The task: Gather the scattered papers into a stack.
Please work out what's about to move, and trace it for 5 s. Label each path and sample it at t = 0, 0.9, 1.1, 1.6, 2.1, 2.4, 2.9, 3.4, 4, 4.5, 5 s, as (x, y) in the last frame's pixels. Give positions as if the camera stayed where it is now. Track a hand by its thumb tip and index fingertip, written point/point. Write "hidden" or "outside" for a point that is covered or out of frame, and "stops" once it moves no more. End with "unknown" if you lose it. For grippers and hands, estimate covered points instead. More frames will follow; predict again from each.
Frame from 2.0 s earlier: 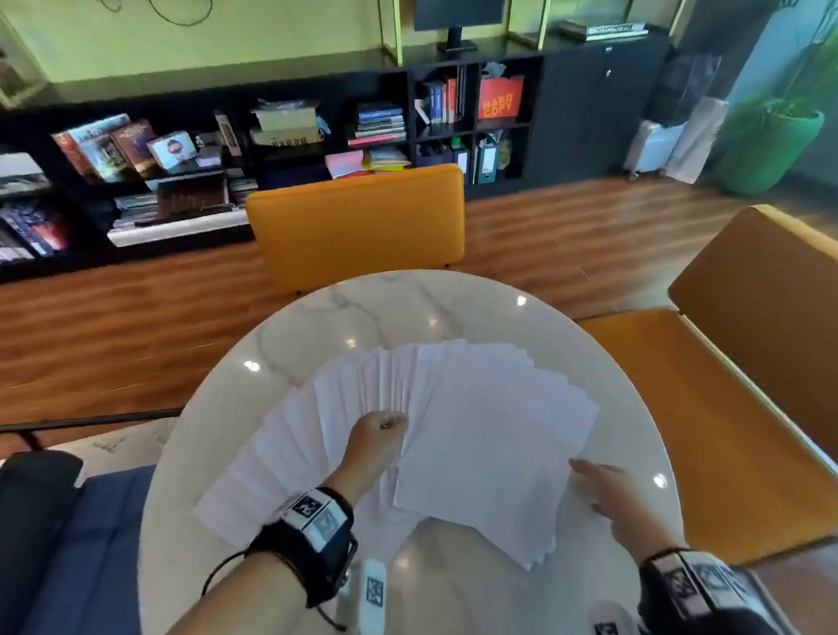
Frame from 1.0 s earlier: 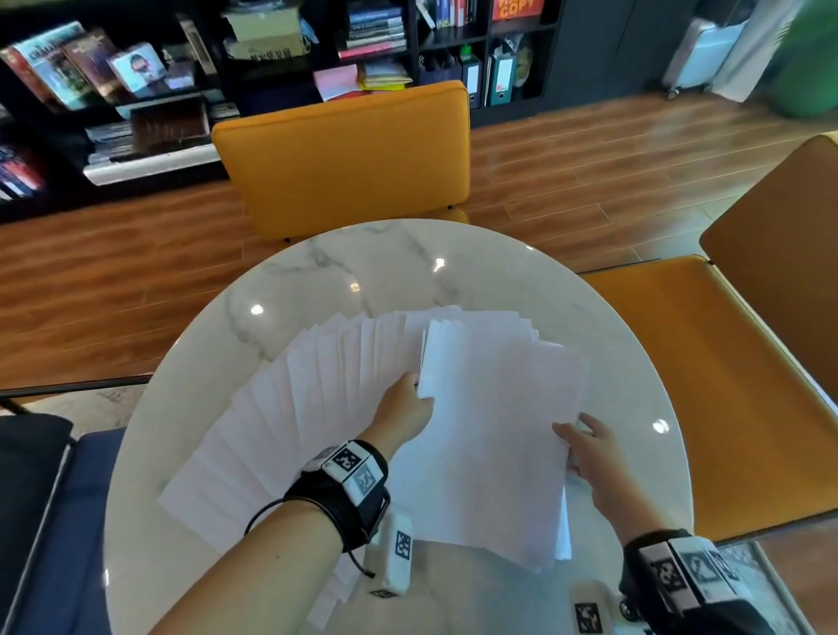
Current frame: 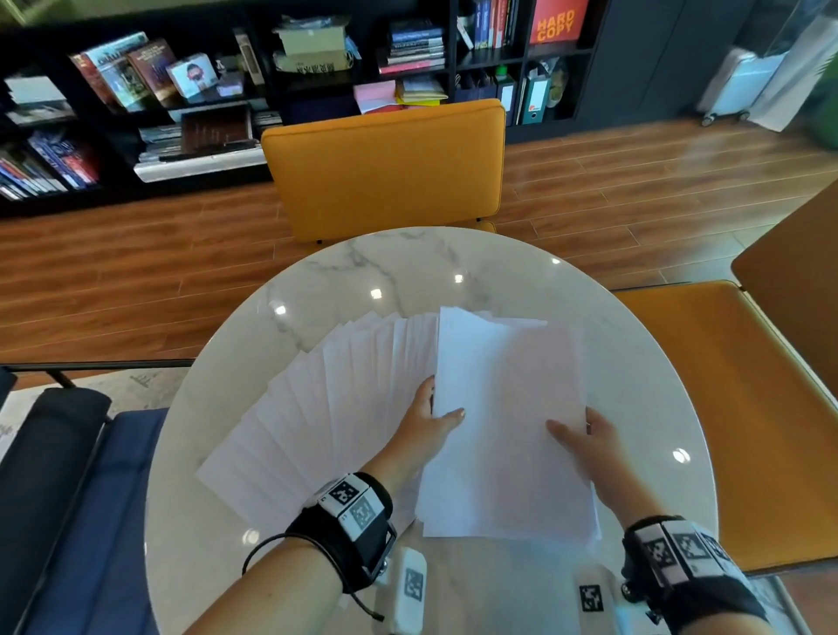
stack of white papers: (507, 429) (494, 417) (494, 410) (499, 407) (479, 415) (466, 412) (470, 405) (469, 414) (446, 414) (433, 414) (422, 413)
left hand: (469, 409)/(446, 374) (449, 389)/(438, 372) (440, 392)/(450, 369) (441, 390)/(437, 377) (397, 397)/(390, 396) (407, 397)/(387, 386) (416, 395)/(411, 370) (413, 403)/(411, 392) (356, 418)/(327, 410) (350, 415)/(327, 397) (368, 402)/(364, 390)
right hand: (550, 426)/(553, 413) (539, 413)/(539, 399) (540, 408)/(546, 395) (543, 401)/(545, 389) (525, 398)/(540, 391) (516, 405)/(524, 399) (511, 397)/(521, 398) (511, 414)/(514, 397) (493, 400)/(505, 385) (493, 395)/(501, 384) (475, 399)/(471, 398)

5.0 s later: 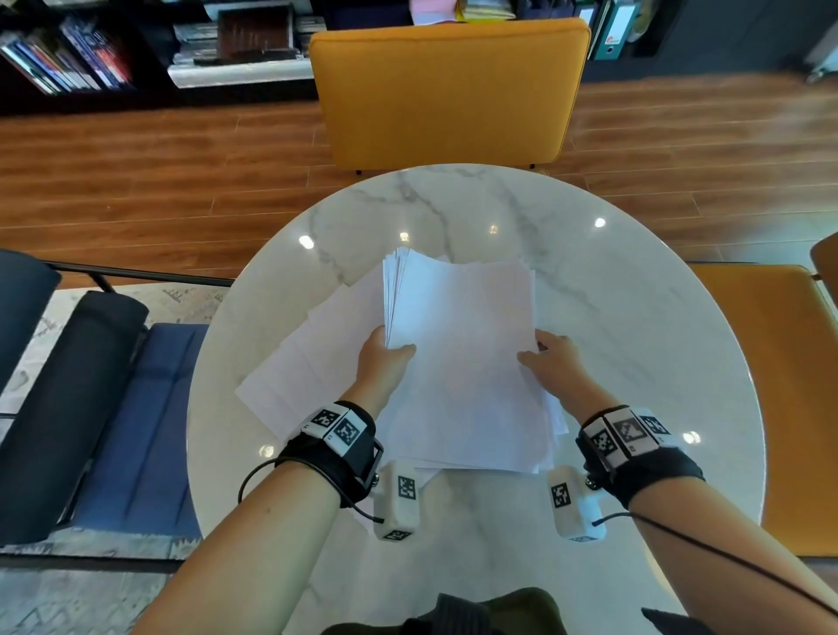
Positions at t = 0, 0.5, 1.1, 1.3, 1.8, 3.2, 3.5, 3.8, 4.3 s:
stack of white papers: (465, 364) (476, 336) (467, 412) (462, 407) (455, 403) (448, 415) (445, 415) (443, 414) (439, 395)
left hand: (411, 345)/(407, 332) (416, 336)/(413, 312) (383, 394)/(377, 374) (366, 387)/(343, 371) (377, 360)/(359, 355) (326, 406)/(305, 391) (342, 404)/(353, 405) (358, 375)/(337, 374) (368, 374)/(355, 353)
right hand: (522, 357)/(516, 356) (528, 332)/(538, 329) (510, 383)/(513, 370) (498, 338)/(512, 351) (489, 348)/(496, 348) (471, 350)/(484, 335) (468, 352)/(487, 332) (462, 351)/(480, 326) (470, 340)/(471, 325)

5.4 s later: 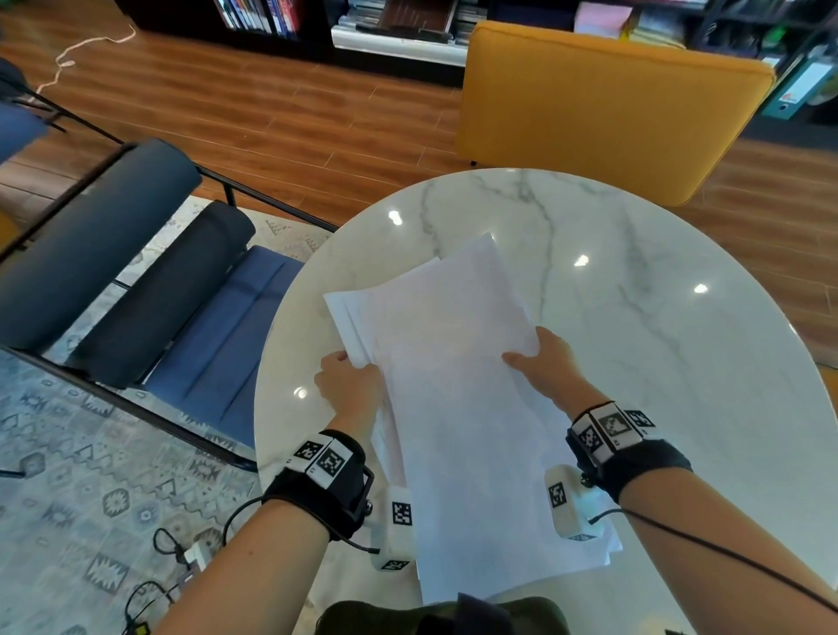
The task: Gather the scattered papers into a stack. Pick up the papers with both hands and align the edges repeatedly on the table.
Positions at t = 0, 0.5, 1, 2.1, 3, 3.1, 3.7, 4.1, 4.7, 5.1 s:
stack of white papers: (465, 419) (452, 423) (469, 426) (564, 315) (583, 349) (583, 339) (582, 359) (598, 344) (580, 365) (571, 370)
left hand: (367, 373)/(346, 357) (380, 352)/(354, 343) (413, 354)/(387, 340) (477, 289)/(489, 259) (508, 285)/(489, 253) (518, 293)/(499, 266) (500, 321)/(498, 312) (508, 308)/(504, 296) (505, 305)/(495, 283) (502, 291)/(491, 269)
right hand: (503, 352)/(519, 337) (487, 356)/(499, 343) (526, 362)/(539, 340) (640, 335)/(643, 307) (664, 343)/(675, 319) (640, 346)/(647, 335) (631, 377)/(636, 368) (650, 368)/(660, 352) (650, 358)/(677, 330) (665, 351)/(689, 322)

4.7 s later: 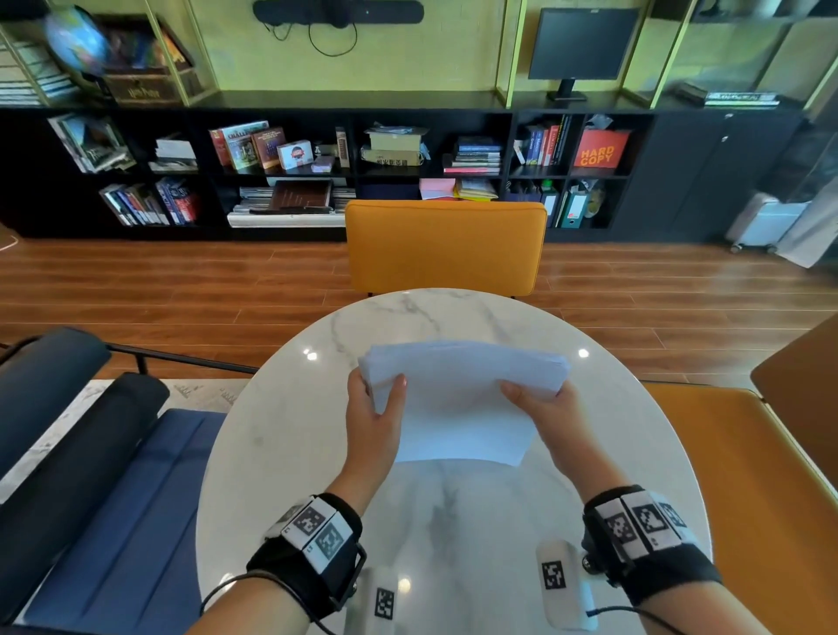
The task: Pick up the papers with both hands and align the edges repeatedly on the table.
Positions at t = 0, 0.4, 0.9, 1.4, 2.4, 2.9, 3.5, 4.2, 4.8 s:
stack of white papers: (461, 402) (457, 407) (459, 391) (461, 389) (446, 382) (450, 391) (451, 403) (456, 353) (456, 369)
left hand: (400, 374)/(389, 360) (396, 365)/(385, 353) (401, 372)/(392, 356) (397, 378)/(399, 365) (374, 347)/(351, 333) (374, 373)/(361, 365) (376, 410)/(371, 397) (413, 314)/(408, 303) (401, 352)/(378, 332)
right hand: (501, 385)/(512, 364) (508, 378)/(516, 357) (503, 383)/(508, 370) (507, 391)/(515, 376) (514, 361)/(511, 354) (513, 391)/(513, 380) (506, 422)/(507, 410) (489, 346)/(487, 345) (498, 368)/(501, 357)

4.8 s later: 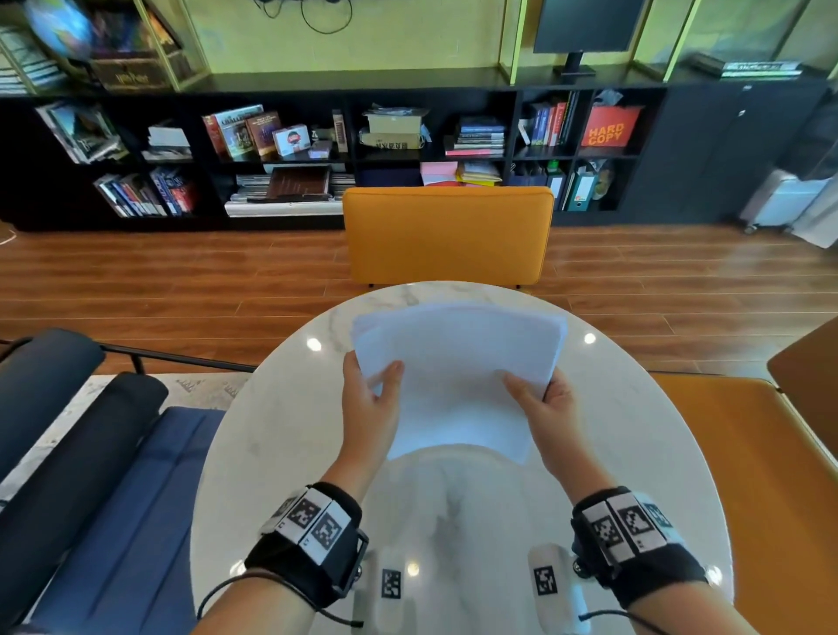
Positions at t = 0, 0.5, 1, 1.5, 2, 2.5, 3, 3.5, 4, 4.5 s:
stack of white papers: (458, 377) (459, 394) (460, 390) (457, 400) (449, 376) (450, 390) (462, 403) (461, 404) (449, 390) (452, 359)
left hand: (399, 361)/(374, 338) (386, 353)/(371, 335) (382, 352)/(377, 343) (391, 390)/(387, 385) (435, 343)/(435, 337) (374, 348)/(360, 335) (385, 390)/(371, 374) (373, 400)/(365, 383) (375, 359)/(378, 346) (399, 322)/(361, 295)
right hand: (505, 375)/(507, 363) (507, 359)/(528, 341) (507, 361)/(520, 342) (498, 402)/(510, 382) (486, 356)/(521, 286) (519, 363)/(520, 354) (519, 403)/(521, 397) (513, 418)/(518, 408) (522, 401)/(571, 366) (506, 360)/(501, 342)

